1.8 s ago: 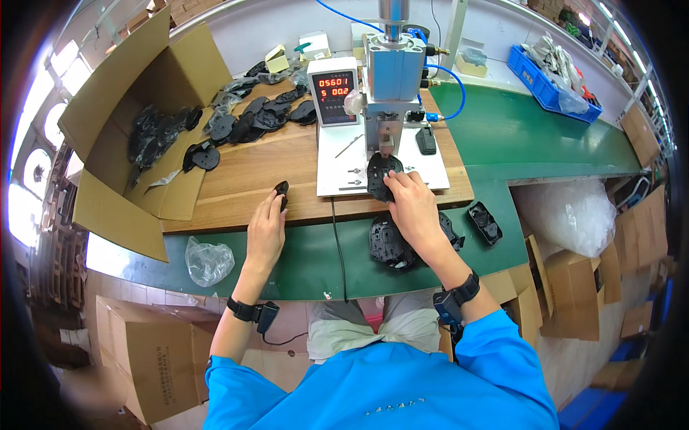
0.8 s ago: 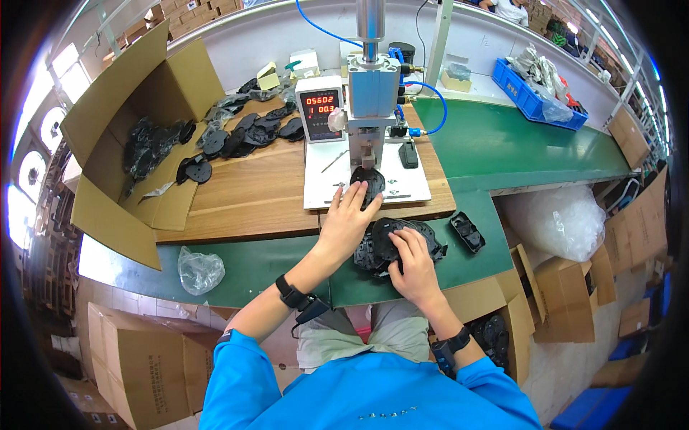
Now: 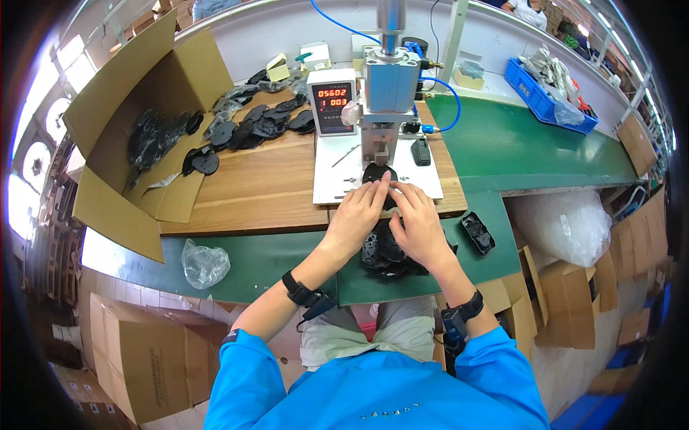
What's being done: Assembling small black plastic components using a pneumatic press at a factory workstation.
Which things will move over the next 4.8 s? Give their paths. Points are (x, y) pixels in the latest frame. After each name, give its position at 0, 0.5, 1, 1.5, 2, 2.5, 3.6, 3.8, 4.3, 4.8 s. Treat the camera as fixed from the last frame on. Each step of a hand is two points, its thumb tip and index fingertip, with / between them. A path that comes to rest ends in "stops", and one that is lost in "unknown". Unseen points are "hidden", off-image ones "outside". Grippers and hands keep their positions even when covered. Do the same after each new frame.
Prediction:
black oval plastic plate: (379, 185) (380, 185) (379, 186) (383, 185) (379, 183) (406, 204) (428, 237) stops
black oval plastic plate: (205, 161) (205, 161) (202, 159) (220, 159) (250, 164) (370, 196) (389, 178) stops
left hand: (370, 208)/(386, 172) (368, 214)/(379, 172) (216, 166)/(202, 149) (224, 166)/(207, 140) (251, 167)/(245, 149) (352, 211)/(371, 198) (368, 203)/(390, 184) (366, 207)/(388, 189) (368, 209)/(384, 183) (361, 210)/(378, 179)
right hand: (396, 214)/(392, 190) (388, 213)/(380, 188) (385, 213)/(374, 191) (387, 212)/(378, 190) (384, 208)/(377, 192) (408, 223)/(408, 206) (424, 263)/(425, 240) (425, 264)/(427, 241) (425, 262)/(429, 238) (424, 262)/(431, 236)

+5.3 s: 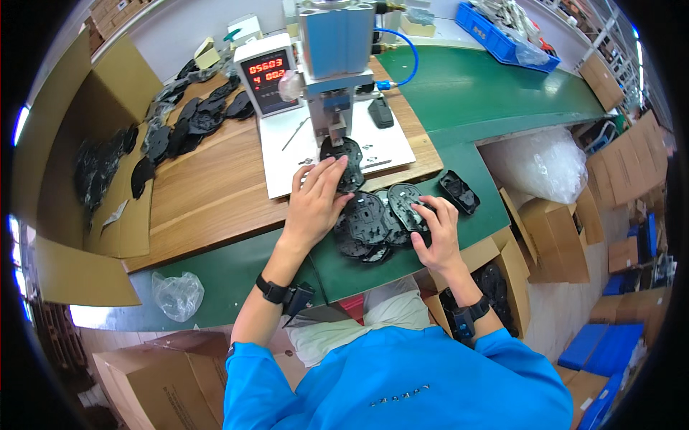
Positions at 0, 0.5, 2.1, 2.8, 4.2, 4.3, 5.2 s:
black oval plastic plate: (409, 209) (411, 206) (402, 219) (409, 111) (386, 100) stops
black oval plastic plate: (342, 162) (344, 162) (331, 179) (334, 176) stops
left hand: (347, 195)/(345, 158) (349, 193)/(347, 158) (329, 199)/(322, 179) (328, 198)/(325, 174) stops
right hand: (413, 235)/(416, 207) (416, 229)/(419, 203) (393, 250)/(394, 228) (411, 80)/(408, 90) (374, 111)/(394, 78) stops

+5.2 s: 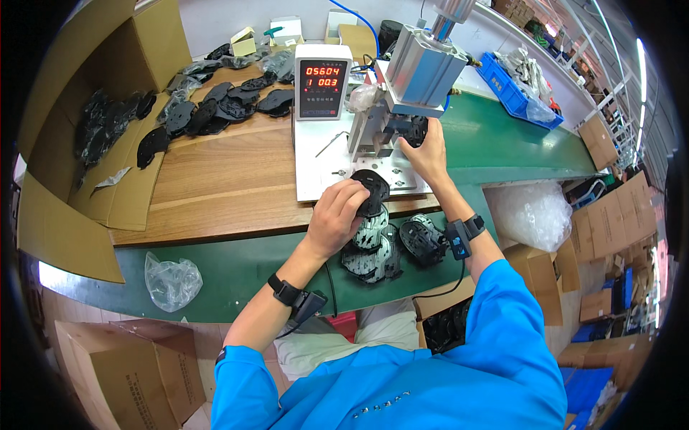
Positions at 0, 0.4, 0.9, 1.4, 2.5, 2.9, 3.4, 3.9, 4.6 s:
black oval plastic plate: (413, 131) (414, 132) (420, 132) (424, 250) (418, 241) (418, 243) (367, 327) (358, 324) (376, 310)
black oval plastic plate: (368, 192) (369, 192) (364, 196) (351, 217) (338, 327) (351, 327) (358, 347) (354, 343) (372, 328)
black oval plastic plate: hidden hidden hidden hidden hidden hidden (434, 235) (418, 251) (413, 246)
right hand: (400, 139)/(425, 111) (401, 139)/(426, 112) (406, 141)/(431, 114) (404, 279)/(442, 238) (411, 262)/(429, 236) (423, 270)/(428, 252) (405, 334)/(401, 340) (413, 294)/(414, 264) (443, 238)/(437, 234)

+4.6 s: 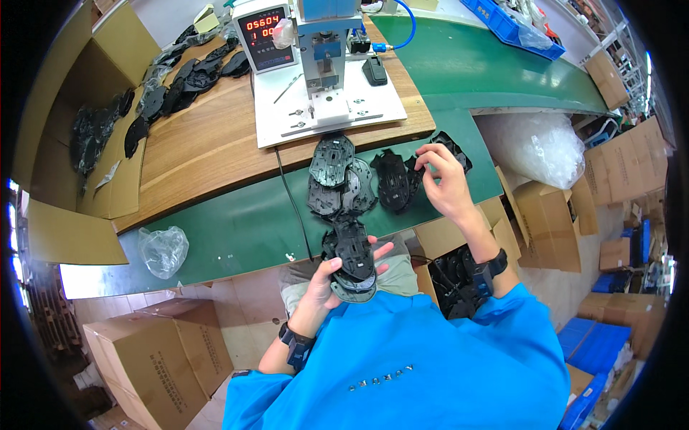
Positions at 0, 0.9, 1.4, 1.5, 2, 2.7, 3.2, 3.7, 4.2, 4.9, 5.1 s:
black oval plastic plate: (351, 273) (357, 259) (316, 251) (298, 258) (262, 237) stops
black oval plastic plate: (392, 181) (382, 232) (397, 64) (389, 61) (382, 64) (378, 59) stops
left hand: (340, 261)/(373, 236) (342, 249)/(364, 225) (325, 268)/(303, 216) (316, 277)/(277, 226) (273, 252)/(239, 212) (279, 248)/(242, 209) stops
right hand: (426, 169)/(418, 166) (389, 209)/(384, 195) (401, 45)/(400, 35) (395, 42)/(394, 34) (389, 47)/(396, 36) (361, 74)/(395, 41) (362, 71)/(394, 44) stops

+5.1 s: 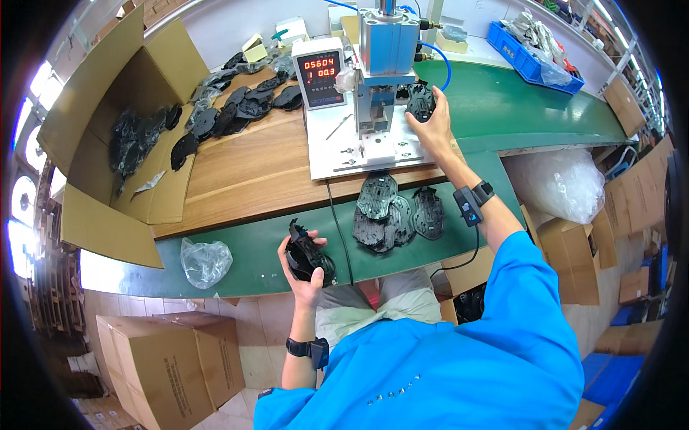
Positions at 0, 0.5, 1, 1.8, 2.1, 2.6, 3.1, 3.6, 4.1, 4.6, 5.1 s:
black oval plastic plate: (377, 198) (377, 198) (377, 198) (377, 198) (377, 198) (377, 198) (377, 198) (374, 194) (392, 217) (405, 233) hidden
black oval plastic plate: (309, 257) (308, 257) (309, 258) (371, 326) (384, 312) (397, 315) (388, 317) (382, 308) (380, 304) (380, 306) (387, 307)
black oval plastic plate: (420, 102) (417, 101) (433, 125) (431, 228) (439, 242) (402, 309) (394, 316) (383, 305) (381, 302) (381, 303) (388, 305)
black oval plastic plate: (427, 214) (427, 214) (427, 214) (432, 233) (437, 244) (400, 311) (391, 315) hidden hidden hidden hidden
pile of black plastic plates: (383, 220) (383, 220) (383, 220) (383, 220) (383, 220) (383, 220) (383, 220) (372, 215) (387, 233) (399, 245) (469, 224)
left hand: (322, 267)/(290, 231) (320, 267)/(289, 232) (320, 268)/(288, 233) (358, 324)/(381, 298) (379, 318)/(391, 284) (391, 321)/(409, 293) (382, 326)/(396, 298) (365, 306)/(393, 291) (361, 298)/(390, 288) (362, 301)/(390, 289) (372, 302)/(395, 292)
right hand: (407, 113)/(435, 85) (404, 115)/(435, 84) (422, 143)/(441, 112) (426, 266)/(422, 244) (444, 268)/(438, 260) (403, 339)/(405, 319) (406, 346)/(404, 322) (362, 249)/(355, 214) (390, 268)/(379, 240) (414, 264)/(403, 257) (478, 237)/(478, 212)

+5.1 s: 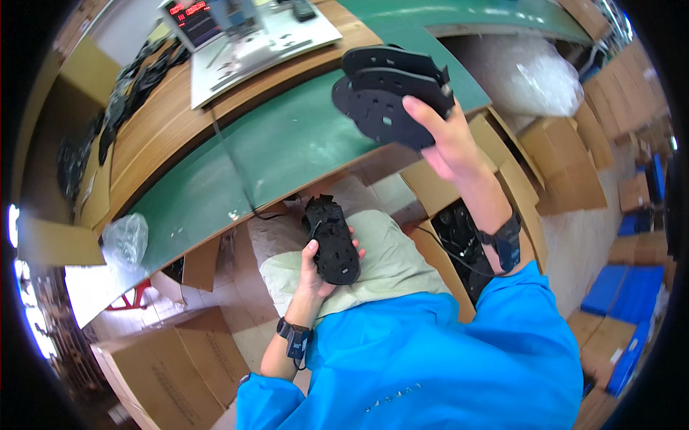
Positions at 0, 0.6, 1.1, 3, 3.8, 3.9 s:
black oval plastic plate: (333, 244) (441, 217) (460, 235) hidden hidden hidden
black oval plastic plate: (334, 241) (442, 215) hidden hidden hidden hidden
pile of black plastic plates: (392, 97) (507, 255) (506, 267) hidden hidden hidden
flat black plastic plate: hidden hidden hidden (99, 156) (141, 138) (141, 138)
left hand: (307, 240)/(342, 223) (453, 212)/(449, 208) (481, 214)/(471, 220) (107, 151)/(92, 144) (120, 123)/(119, 109) (126, 107)/(118, 101)
right hand: (402, 101)/(397, 76) (516, 252)/(519, 252) (514, 277)/(511, 281) (258, 179)/(251, 182) (258, 180)/(251, 184) (259, 189)/(254, 191)

